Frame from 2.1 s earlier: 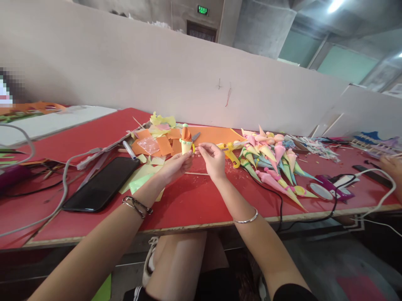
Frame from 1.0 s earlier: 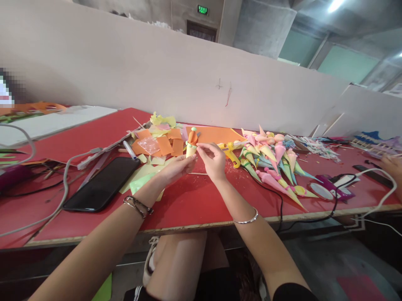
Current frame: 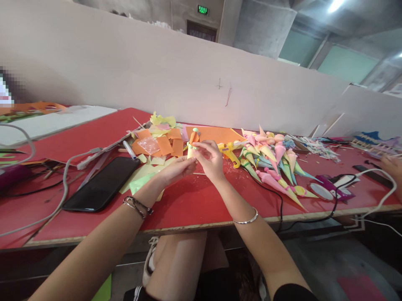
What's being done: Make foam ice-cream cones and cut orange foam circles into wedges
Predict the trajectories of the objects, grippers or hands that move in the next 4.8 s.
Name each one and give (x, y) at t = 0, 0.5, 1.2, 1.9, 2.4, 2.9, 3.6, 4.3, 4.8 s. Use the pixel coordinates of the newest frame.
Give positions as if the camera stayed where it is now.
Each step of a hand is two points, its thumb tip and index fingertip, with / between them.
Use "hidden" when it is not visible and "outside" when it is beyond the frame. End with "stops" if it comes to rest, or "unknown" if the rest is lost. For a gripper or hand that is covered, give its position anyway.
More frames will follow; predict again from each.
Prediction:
foam ice-cream cone with orange swirl: (193, 144) (194, 145) (185, 140) (183, 139) (180, 138) (181, 139) (184, 140) (193, 145) (197, 149)
left hand: (199, 157)/(187, 167) (200, 157)/(187, 168) (193, 149)/(186, 160) (193, 151)/(185, 160) (193, 149)/(185, 158) (193, 151)/(189, 158) (193, 150)/(191, 160) (197, 158)/(189, 166) (202, 164)/(189, 171)
right hand: (194, 149)/(192, 145) (197, 147)/(197, 145) (194, 153)/(191, 153) (193, 153)/(190, 153) (202, 146)/(199, 147) (201, 147)/(195, 147) (201, 146)/(198, 145) stops

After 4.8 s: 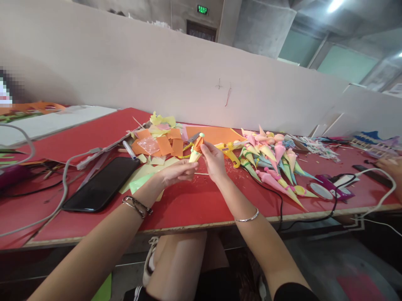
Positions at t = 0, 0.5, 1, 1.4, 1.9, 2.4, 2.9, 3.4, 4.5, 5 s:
foam ice-cream cone with orange swirl: (197, 149) (192, 147) (191, 147) (192, 147) (192, 147) (192, 147) (193, 147) (179, 140) stops
left hand: (202, 164)/(188, 171) (202, 161)/(191, 166) (201, 160)/(190, 167) (200, 160)/(191, 167) (201, 161)/(192, 167) (201, 161)/(192, 168) (202, 161)/(193, 168) (193, 148)/(185, 159) (195, 149)/(191, 156) (195, 149)/(190, 157)
right hand: (201, 144)/(197, 142) (206, 143)/(203, 141) (196, 150)/(193, 148) (194, 151)/(191, 151) (192, 151)/(195, 148) (192, 151)/(196, 140) (191, 151)/(195, 141) (191, 152)/(190, 151) (199, 147)/(198, 148) (197, 149)/(197, 147)

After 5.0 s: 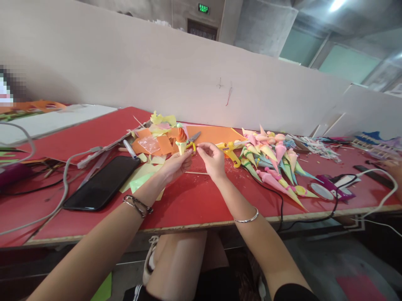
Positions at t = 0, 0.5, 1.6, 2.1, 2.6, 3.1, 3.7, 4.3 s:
foam ice-cream cone with orange swirl: (182, 140) (185, 142) (191, 145) (192, 146) (180, 140) (181, 140) (184, 141) (190, 146)
left hand: (196, 149)/(191, 156) (197, 152)/(192, 159) (200, 157)/(190, 167) (201, 158)/(190, 167) (194, 148)/(187, 158) (194, 147)/(196, 154) (195, 148)/(197, 156) (202, 160)/(192, 167)
right hand: (198, 148)/(198, 147) (199, 147)/(195, 144) (192, 151)/(190, 151) (193, 151)/(192, 152) (193, 151)/(189, 151) (199, 147)/(197, 150) (201, 146)/(197, 146) (194, 150)/(191, 150)

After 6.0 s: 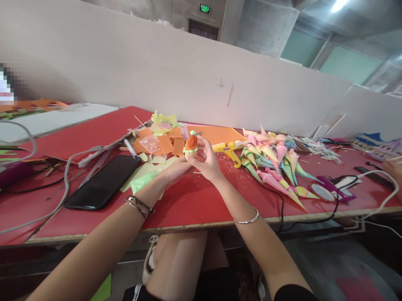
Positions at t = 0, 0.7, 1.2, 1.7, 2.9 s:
foam ice-cream cone with orange swirl: (191, 146) (188, 163) (193, 155) (185, 149) (219, 120)
left hand: (202, 163)/(200, 163) (193, 160)/(193, 157) (193, 164)/(195, 162) (195, 162)/(197, 166) (200, 170)/(193, 179)
right hand: (187, 157)/(195, 138) (186, 163)/(178, 158) (183, 161)/(183, 154) (183, 159)/(182, 160) (218, 130)/(215, 130)

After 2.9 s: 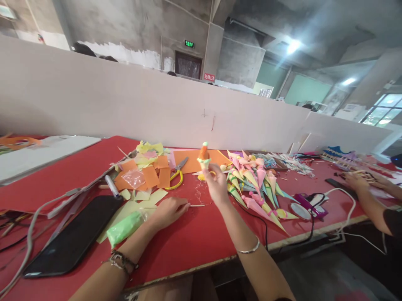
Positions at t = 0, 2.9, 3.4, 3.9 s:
left hand: (189, 205)/(183, 215) (191, 210)/(187, 218) (190, 214)/(189, 219) (192, 216)/(190, 220)
right hand: (204, 169)/(201, 167) (198, 154)/(186, 154) (180, 171)/(182, 169) (188, 176)/(183, 168)

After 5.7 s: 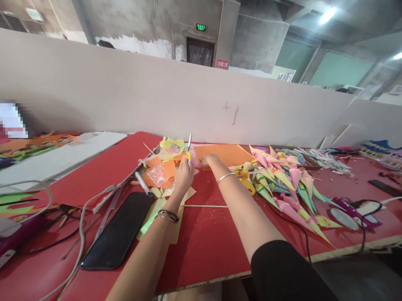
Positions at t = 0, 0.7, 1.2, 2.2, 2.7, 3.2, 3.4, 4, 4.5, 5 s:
yellow-handled scissors: (188, 152) (189, 153) (194, 154) (202, 167) stops
orange foam sheet: (225, 155) (225, 155) (220, 119) (289, 259) (271, 282) (240, 252) (236, 243) (239, 245) (236, 255) (234, 254)
white pen: (143, 183) (143, 183) (143, 183) (143, 183) (143, 183) (143, 183) (143, 183) hidden hidden (190, 222)
thin wooden stick: (206, 206) (206, 206) (206, 206) (214, 197) (199, 154) (186, 159) (191, 160) (201, 173) stops
left hand: (190, 161)/(192, 166) (190, 162)/(192, 166) (198, 165)/(196, 169) (206, 196)/(205, 197) (187, 166)/(191, 159) (175, 172)/(180, 164) (183, 176)/(189, 164) (161, 181)/(149, 172) (135, 175)/(135, 178) (195, 253)/(188, 265)
right hand: (200, 169)/(204, 166) (204, 164)/(208, 162) (233, 108)/(231, 109) (318, 258)/(316, 265) (286, 276)/(276, 268) (289, 285)/(285, 277) (287, 279)/(283, 260) (289, 270)/(284, 266) (295, 265)/(290, 248) (283, 250)/(285, 236)

